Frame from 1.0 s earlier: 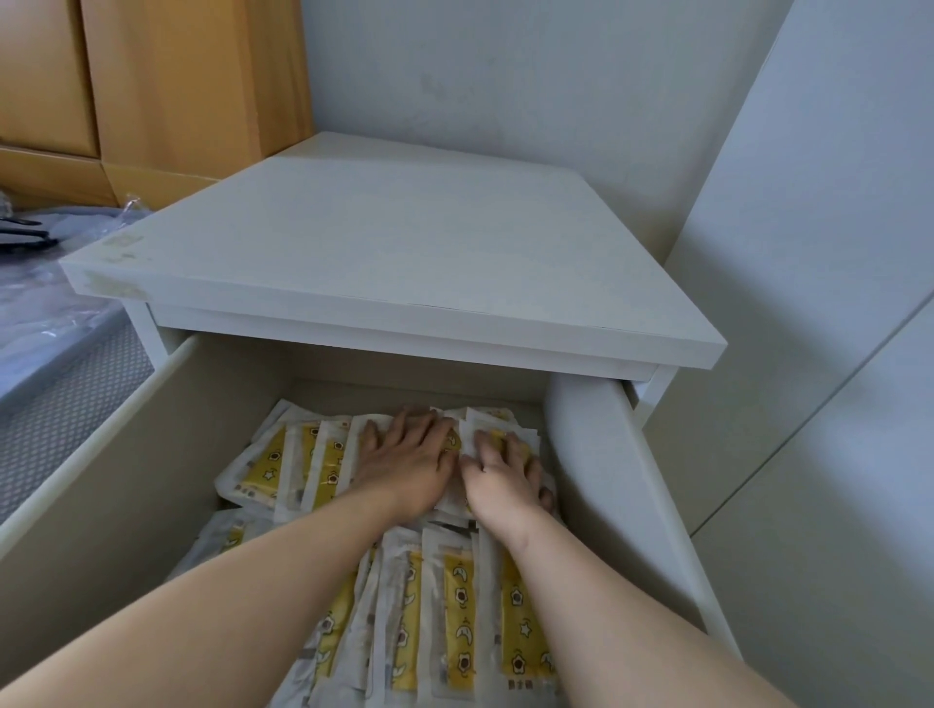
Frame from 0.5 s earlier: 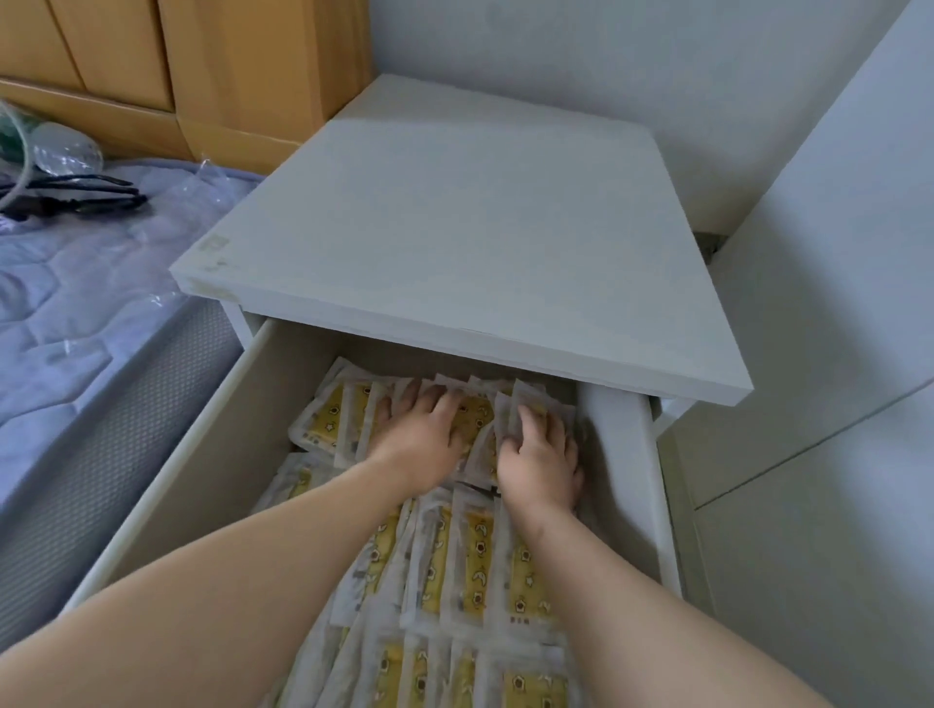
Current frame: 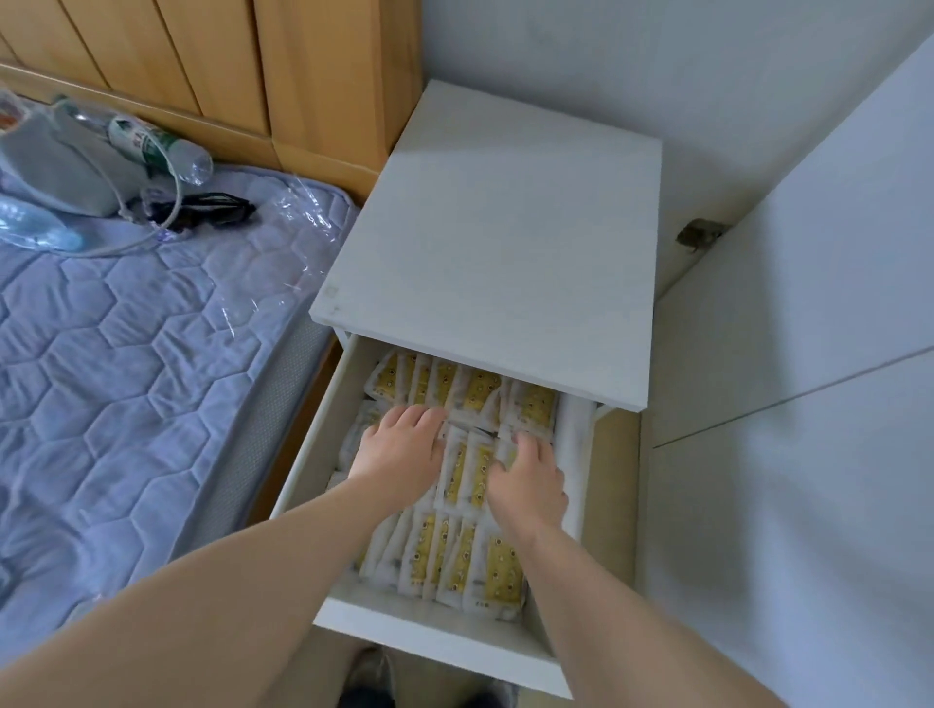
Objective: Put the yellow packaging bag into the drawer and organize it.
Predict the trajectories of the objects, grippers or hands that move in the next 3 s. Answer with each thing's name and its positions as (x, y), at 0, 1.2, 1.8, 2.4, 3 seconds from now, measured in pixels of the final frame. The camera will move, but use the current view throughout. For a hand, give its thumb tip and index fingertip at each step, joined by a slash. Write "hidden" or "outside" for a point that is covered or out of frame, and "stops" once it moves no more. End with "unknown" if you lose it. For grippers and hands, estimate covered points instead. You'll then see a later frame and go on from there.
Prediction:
white nightstand drawer: (445, 496) (429, 504) (450, 449) (467, 412) (478, 392)
left hand: (440, 428)/(445, 400) (369, 622)/(385, 588) (410, 486)/(448, 417) (436, 403)/(465, 317) (429, 376)/(465, 317)
right hand: (496, 454)/(516, 425) (438, 638)/(443, 609) (474, 507)/(485, 434) (506, 418)/(529, 332) (543, 390)/(529, 329)

